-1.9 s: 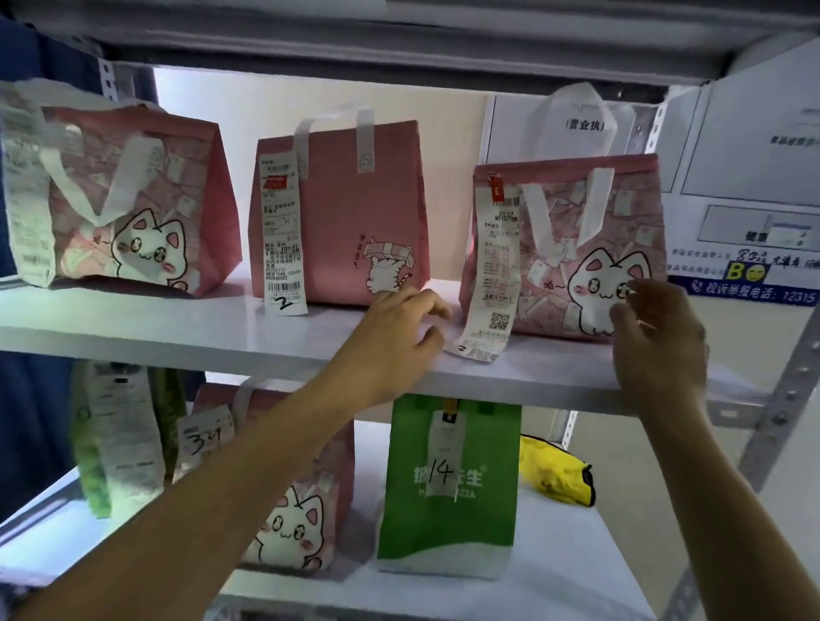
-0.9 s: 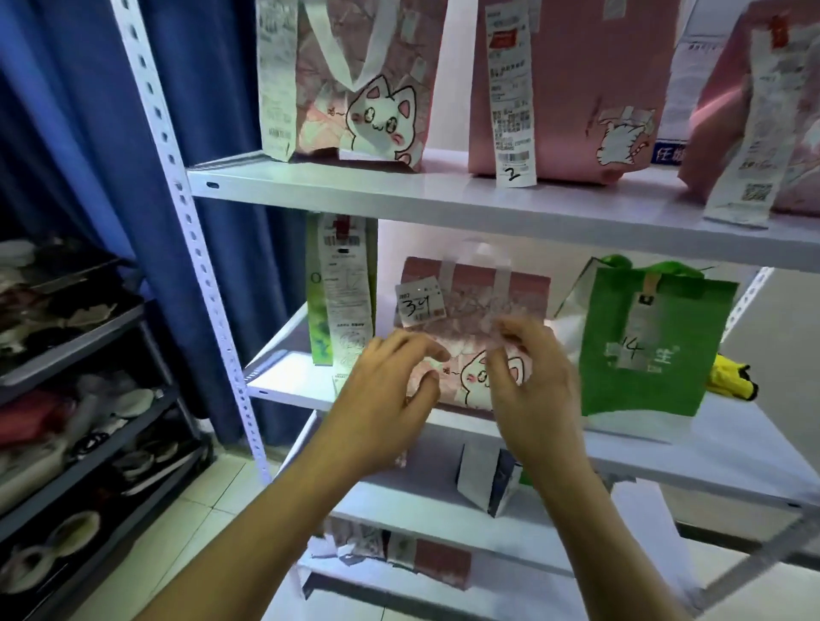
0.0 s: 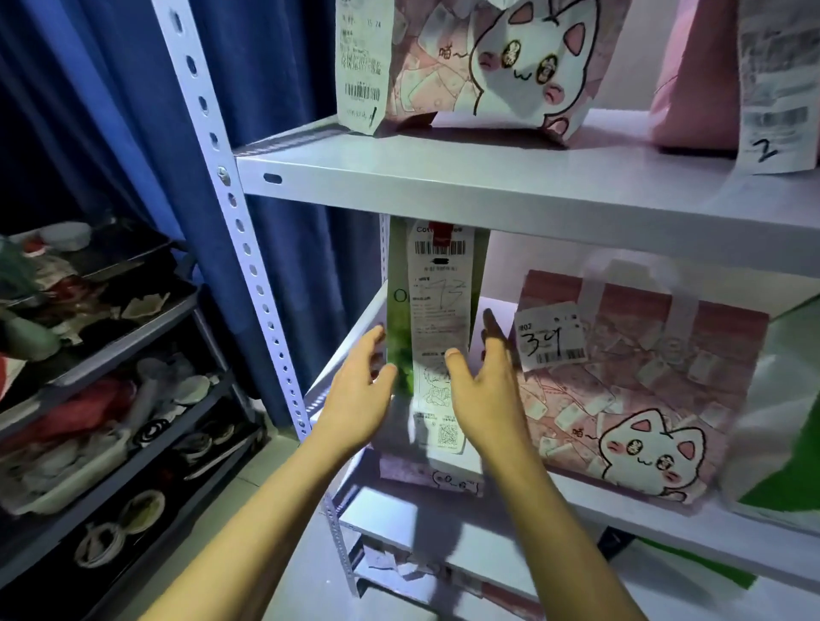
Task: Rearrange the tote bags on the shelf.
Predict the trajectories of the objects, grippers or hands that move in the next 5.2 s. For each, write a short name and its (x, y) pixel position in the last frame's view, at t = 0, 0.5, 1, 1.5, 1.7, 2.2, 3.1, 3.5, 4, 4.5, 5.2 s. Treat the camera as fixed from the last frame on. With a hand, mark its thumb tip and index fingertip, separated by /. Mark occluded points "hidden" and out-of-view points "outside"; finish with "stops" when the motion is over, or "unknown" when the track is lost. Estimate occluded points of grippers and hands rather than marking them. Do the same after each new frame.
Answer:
narrow light green paper bag with long receipt: (436, 314) (420, 317) (381, 390) outside outside outside outside (552, 580) (584, 536) stops
dark blue paper bag with receipt: (615, 543) (615, 543) (615, 543) (615, 543) (615, 543) (615, 543) (617, 563) outside outside outside outside
left hand: (389, 363)/(393, 325) (388, 354)/(401, 336) (338, 445)/(350, 449) outside outside outside (492, 591)/(498, 592) (526, 540)/(529, 539) (561, 495)/(562, 497) (549, 537)/(553, 526) outside
right hand: (452, 348)/(469, 318) (444, 351)/(447, 336) (431, 447)/(437, 398) outside outside outside (651, 569)/(654, 571) outside outside outside outside

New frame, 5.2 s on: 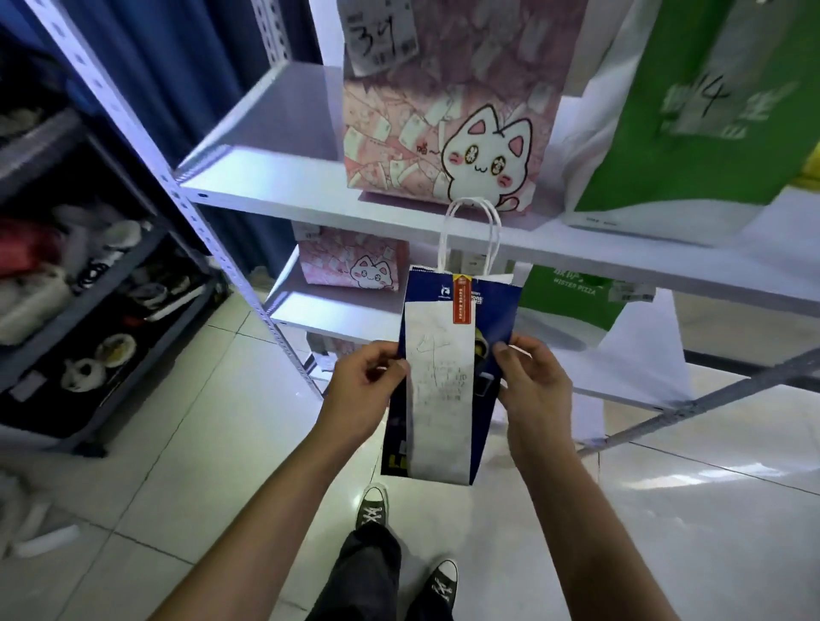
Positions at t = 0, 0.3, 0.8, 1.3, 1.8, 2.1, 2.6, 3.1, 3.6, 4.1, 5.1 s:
dark blue paper bag with receipt: (448, 378) (367, 301) (227, 141) (237, 62) (256, 57) (258, 37) (261, 44) stops
pink cat tote bag labelled 39: (455, 96) (455, 96) (455, 96) (455, 96) (455, 96) (455, 96) (455, 96) (455, 96) (455, 96) (449, 88) (577, 78)
green pizza tote bag labelled 14: (698, 115) (698, 115) (698, 115) (698, 115) (698, 115) (698, 115) (698, 115) (698, 115) (698, 115) (713, 104) outside
left hand: (400, 360)/(412, 350) (309, 283)/(317, 273) (155, 127)/(148, 95) (184, 112)/(194, 101) (208, 107)/(213, 89) (222, 98)/(229, 92) (233, 125)/(232, 100) (222, 122)/(233, 94) (332, 131)/(342, 109) (367, 96)/(345, 82) (469, 107)/(474, 97)
right hand: (499, 339)/(494, 336) (408, 307)/(406, 307) (287, 129)/(291, 125) (293, 66)/(290, 55) (300, 98)/(294, 102) (305, 94)/(298, 92) (305, 101)/(301, 104) (317, 116)/(319, 91) (463, 149)/(463, 126) (794, 128)/outside outside

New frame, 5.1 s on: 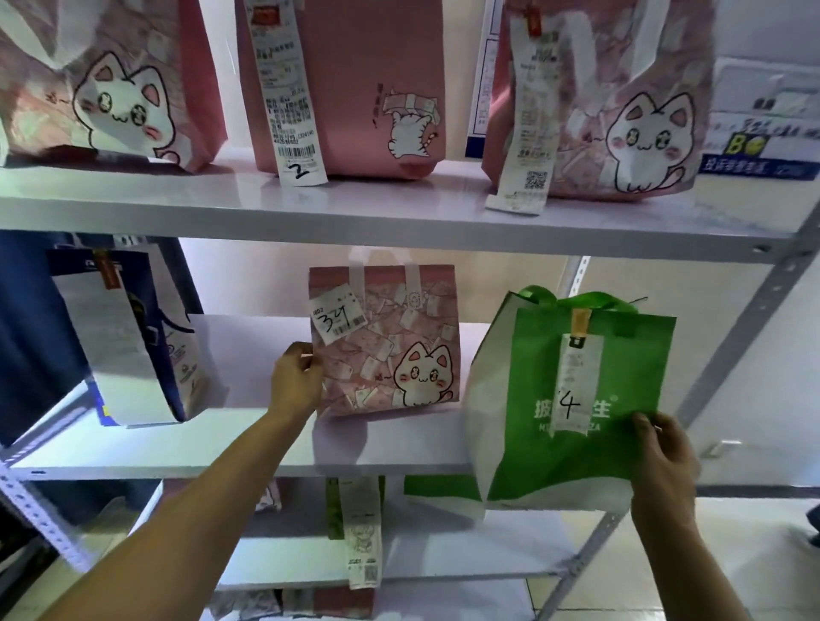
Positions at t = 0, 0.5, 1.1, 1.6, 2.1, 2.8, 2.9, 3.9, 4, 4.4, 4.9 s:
pink cat tote bag labelled 39: (387, 339) (467, 337) (498, 328) (498, 328) (498, 328) (498, 328) (498, 328) (498, 328) (498, 328) (498, 328) hidden
green pizza tote bag labelled 14: (574, 403) (628, 454) (585, 467) (414, 442) (329, 383) (328, 347) (329, 345) (336, 338) (336, 338) (336, 338) hidden
left hand: (315, 364)/(318, 355) (406, 353)/(409, 346) (423, 386)/(424, 381) (305, 473)/(334, 467) (243, 455)/(257, 427) (255, 391)/(266, 371) (256, 388)/(267, 368) (225, 509)/(243, 481) (211, 531)/(231, 502) (209, 593)/(229, 566) (252, 596)/(262, 568)
right hand: (639, 417)/(630, 415) (716, 476)/(698, 469) (665, 487)/(651, 485) (481, 446)/(469, 445) (392, 391)/(375, 388) (368, 362)/(360, 359) (368, 362)/(364, 357) (349, 455)/(349, 436) (333, 476)/(329, 457) (296, 562)/(292, 538) (284, 570)/(283, 556)

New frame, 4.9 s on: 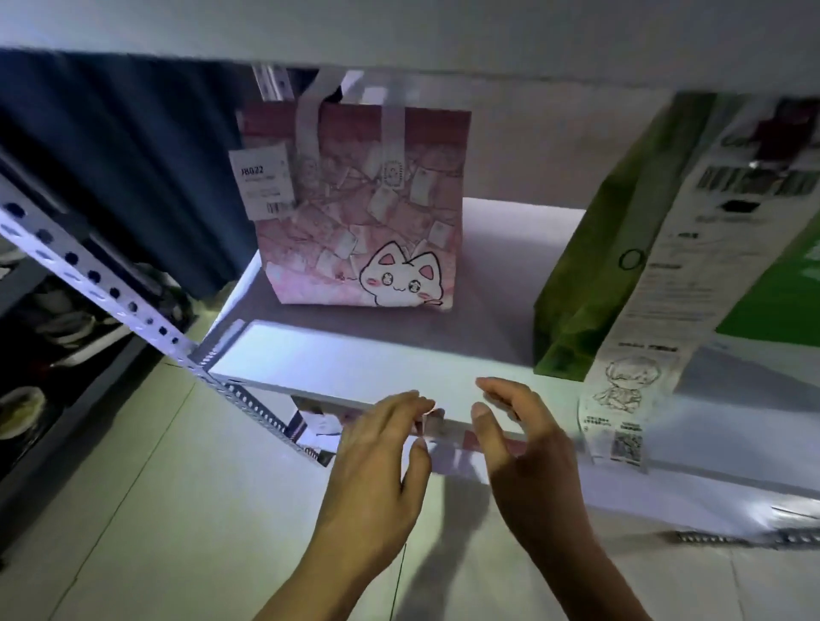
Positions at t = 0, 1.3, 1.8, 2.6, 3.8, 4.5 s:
pink cat tote bag labelled 046: (331, 420) (331, 420) (331, 420) (331, 420) (331, 420) (352, 439)
left hand: (419, 437)/(435, 397) (417, 414)/(413, 388) (413, 415)/(414, 385) (365, 419)/(390, 387) (301, 449)/(297, 413) (295, 432)/(302, 437)
right hand: (477, 409)/(473, 385) (449, 409)/(450, 391) (453, 408)/(450, 383) (457, 402)/(456, 381) (415, 451)/(409, 428) (404, 426)/(398, 430)

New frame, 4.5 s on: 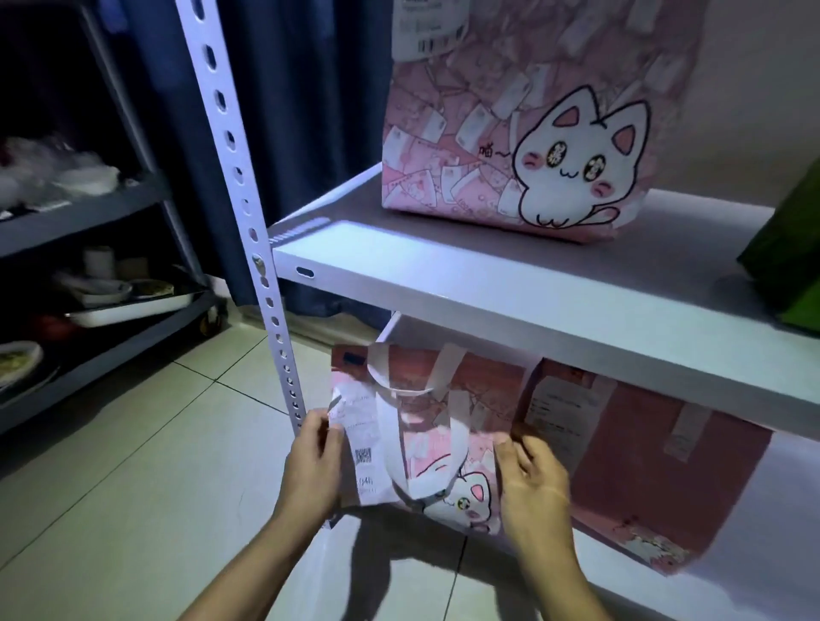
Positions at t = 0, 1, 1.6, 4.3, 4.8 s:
pink cat tote bag labelled 046: (420, 438) (330, 382) (387, 313) hidden hidden
pink cat tote bag labelled J8022: (532, 109) (532, 109) (551, 80) hidden hidden
left hand: (334, 422)/(342, 431) (153, 365)/(155, 338) (177, 241)/(191, 227) unknown
right hand: (499, 438)/(490, 441) (543, 272)/(509, 257) (640, 148)/(693, 115) unknown

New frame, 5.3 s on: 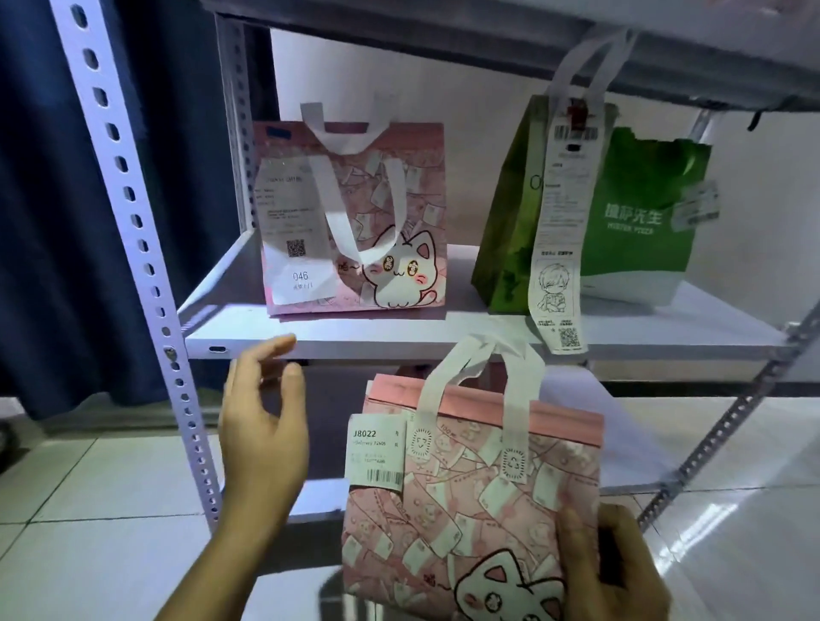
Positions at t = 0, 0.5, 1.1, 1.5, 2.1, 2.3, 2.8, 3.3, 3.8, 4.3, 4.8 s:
narrow light green paper bag with long receipt: (548, 211) (548, 211) (548, 211) (548, 211) (548, 211) (548, 211) (548, 211) (541, 214) (533, 213) (522, 210) (532, 211)
pink cat tote bag labelled J8022: hidden (373, 512) (321, 455) (327, 440) (345, 423) stops

